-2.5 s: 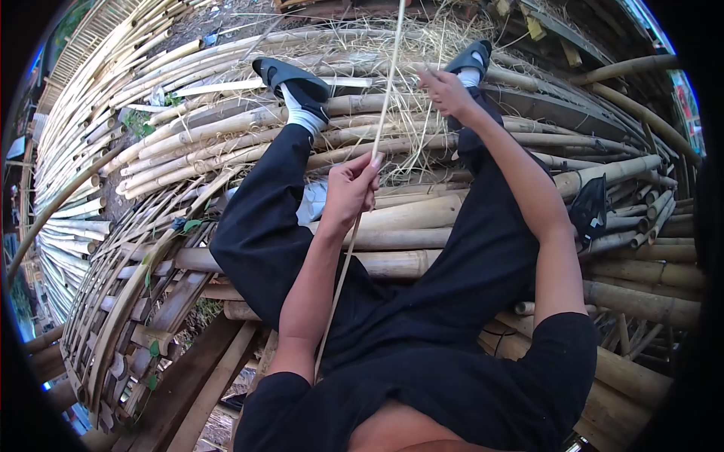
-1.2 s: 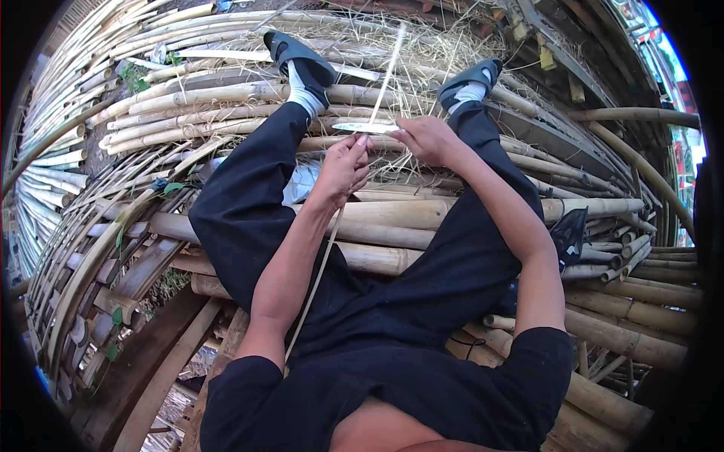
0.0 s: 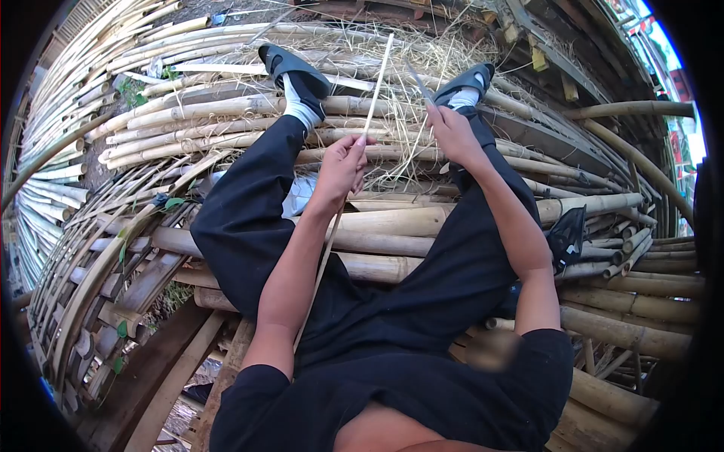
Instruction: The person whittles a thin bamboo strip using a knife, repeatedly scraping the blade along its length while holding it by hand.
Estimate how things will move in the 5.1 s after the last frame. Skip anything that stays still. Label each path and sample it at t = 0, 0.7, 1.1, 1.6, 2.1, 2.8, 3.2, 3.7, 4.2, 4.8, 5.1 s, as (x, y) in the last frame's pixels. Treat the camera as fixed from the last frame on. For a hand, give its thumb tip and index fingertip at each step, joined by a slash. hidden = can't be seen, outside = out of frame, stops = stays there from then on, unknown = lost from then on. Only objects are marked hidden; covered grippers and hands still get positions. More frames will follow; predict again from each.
thin bamboo strip: (347, 190) (353, 195) (370, 204) (350, 208) (355, 211) (349, 216) (341, 213) (348, 213) (347, 220) (351, 212) (348, 220)
knife with steel blade: (427, 94) (458, 72) (429, 109) (393, 130) (409, 107) (387, 130) (477, 74) (396, 127) (407, 108) (419, 108) (393, 131)
left hand: (364, 136)/(375, 144) (368, 150)/(376, 159) (394, 156)/(401, 165) (376, 142)/(388, 146) (384, 144)/(392, 146) (381, 137)/(388, 148) (367, 145)/(375, 141) (379, 131)/(386, 134) (384, 137)/(392, 139) (378, 133)/(388, 131) (384, 139)/(393, 136)
right hand: (424, 109)/(427, 127) (454, 74)/(455, 82) (407, 103)/(414, 115) (406, 134)/(412, 136) (419, 112)/(425, 120) (398, 133)/(409, 137) (475, 67)/(474, 84) (400, 132)/(414, 135) (419, 116)/(424, 115) (423, 115)/(430, 118) (407, 134)/(412, 134)

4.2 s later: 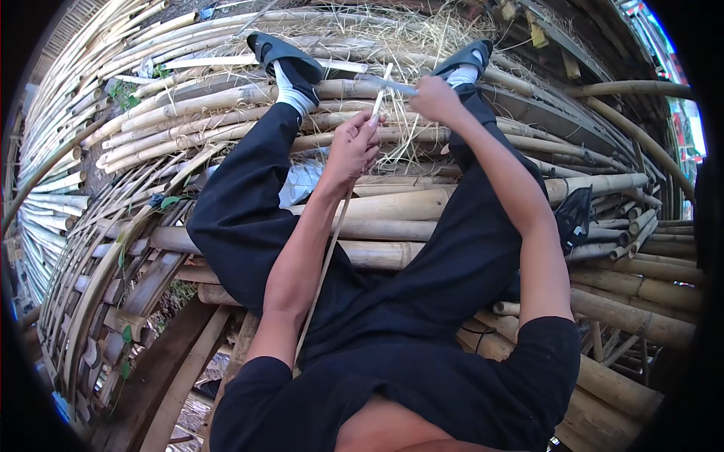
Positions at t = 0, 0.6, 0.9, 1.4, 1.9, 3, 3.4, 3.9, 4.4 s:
thin bamboo strip: (345, 208) (348, 199) (346, 207) (337, 216) (339, 214) (336, 216) (324, 216) (350, 203) (342, 204)
knife with steel blade: (403, 88) (415, 87) (389, 112) (456, 54) (377, 122) (378, 127) (453, 54) (419, 105) (373, 125)
left hand: (379, 119)/(388, 121) (372, 115)/(383, 113) (379, 121)/(389, 118) (366, 132)/(375, 126) (370, 126)/(371, 128) (367, 132)/(374, 141) (349, 133)/(358, 133) (374, 136)/(384, 137) (372, 134)/(378, 134)
right hand: (416, 96)/(421, 94) (420, 94)/(427, 98) (403, 115)/(409, 114) (463, 65)/(468, 71) (394, 129)/(402, 125) (396, 130)/(401, 127) (458, 66)/(464, 72) (390, 83)/(395, 95) (387, 130)/(395, 129)

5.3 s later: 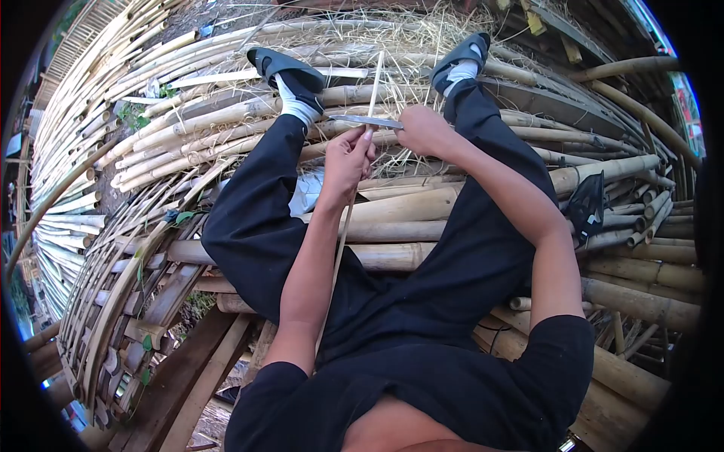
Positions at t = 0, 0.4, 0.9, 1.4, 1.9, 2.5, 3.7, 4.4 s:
knife with steel blade: (386, 123) (382, 121) (398, 95) (379, 109) (386, 96) (388, 107) (397, 99) (381, 116)
left hand: (371, 130)/(377, 132) (368, 128)/(375, 140) (364, 128)/(373, 125) (362, 128)/(370, 133) (363, 138)/(370, 132) (367, 125)/(376, 122) (378, 120)/(389, 121) (378, 119)/(382, 134)
right hand: (402, 129)/(410, 128) (399, 122)/(402, 122) (413, 103)/(421, 105) (404, 101)/(407, 101) (380, 105)/(399, 116) (392, 111)/(404, 119) (378, 102)/(387, 111) (396, 119)/(403, 118)

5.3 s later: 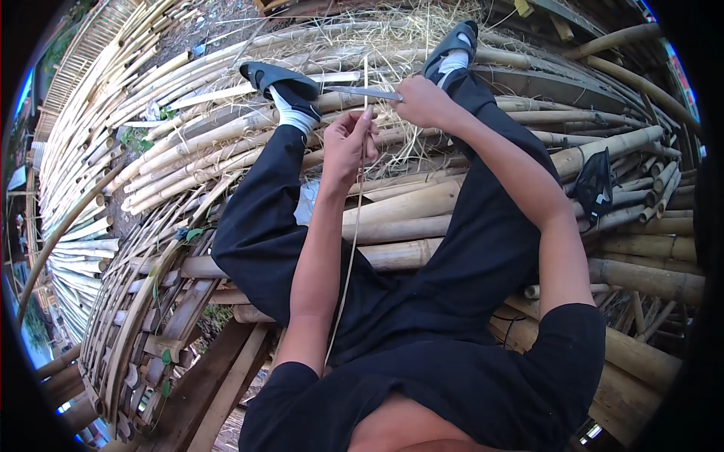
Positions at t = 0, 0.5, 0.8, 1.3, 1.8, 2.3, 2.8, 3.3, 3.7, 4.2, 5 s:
thin bamboo strip: (359, 206) (355, 208) (355, 213) (353, 212) (352, 208) (350, 212) (349, 212) (348, 208) (350, 212) (351, 212) (362, 223)
knife with steel blade: (385, 95) (376, 105) (387, 83) (380, 106) (376, 103) (378, 97) (424, 41) (387, 88) (374, 102) (420, 51) (399, 57)
left hand: (367, 110)/(374, 113) (370, 112)/(377, 116) (370, 115)/(378, 110) (365, 110)/(372, 106) (370, 109)/(381, 107) (367, 110)/(378, 110) (360, 109)/(368, 100) (364, 97)/(367, 85) (372, 108)/(379, 99) (366, 108)/(372, 99) (397, 132)/(405, 118)
right hand: (397, 99)/(405, 98) (398, 109)/(404, 106) (408, 85)/(414, 85) (392, 109)/(404, 111) (395, 108)/(402, 104) (396, 99)/(403, 93) (424, 59)/(440, 65) (392, 91)/(408, 94) (395, 104)/(401, 103) (422, 56)/(432, 63) (415, 67)/(422, 68)

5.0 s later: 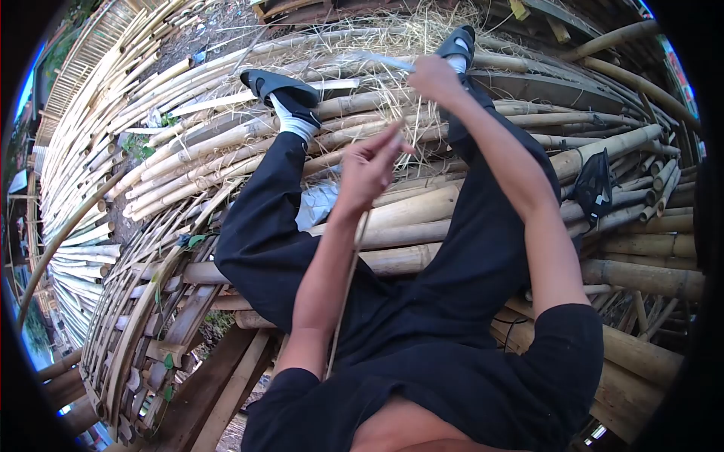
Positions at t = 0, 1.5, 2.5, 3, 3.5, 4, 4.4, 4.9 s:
thin bamboo strip: (362, 228) (347, 220) (347, 227) (349, 222) (342, 226) (373, 195) (349, 202) (351, 205)
knife with steel blade: (397, 63) (425, 43) (426, 40) (373, 114) (415, 54) (428, 70) (374, 125) (368, 123)
left hand: (396, 138)/(403, 124) (356, 120)/(362, 110) (368, 138)/(377, 133) (363, 125)/(370, 120) (352, 127)/(360, 120) (384, 154)/(393, 153) (361, 134)/(366, 127) (367, 133)/(370, 119)
right hand: (413, 73)/(420, 74) (427, 51)/(433, 59) (429, 59)/(435, 59) (389, 117)/(392, 112) (408, 65)/(421, 71) (402, 45)/(405, 65) (383, 128)/(397, 128) (387, 122)/(392, 121)

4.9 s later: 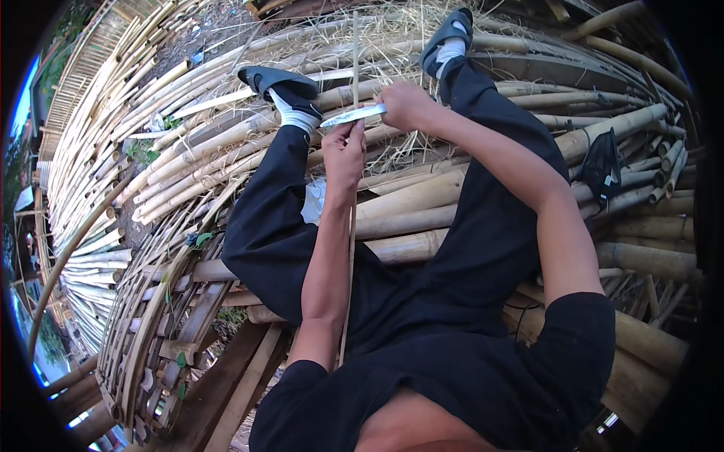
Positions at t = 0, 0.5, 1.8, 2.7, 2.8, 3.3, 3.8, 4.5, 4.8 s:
thin bamboo strip: (354, 194) (352, 189) (352, 194) (353, 187) (360, 187) (354, 163) (354, 173) (354, 185) (354, 173)
knife with steel blade: (368, 111) (431, 24) (409, 34) (386, 77) (377, 95) (375, 99) (366, 119) (428, 19) (388, 71)
left hand: (366, 120)/(368, 106) (358, 131)/(358, 118) (354, 124)/(357, 119) (359, 119)/(363, 115) (369, 121)/(374, 118) (354, 123)/(365, 121) (357, 123)/(364, 115) (357, 142)/(360, 128) (356, 118)/(359, 108)
right hand: (386, 108)/(392, 108) (428, 30)/(439, 34) (415, 41)/(423, 45) (370, 78)/(384, 89) (353, 98)/(364, 103) (378, 101)/(392, 105) (386, 122)/(394, 118) (431, 32)/(440, 35) (389, 87)/(405, 85)

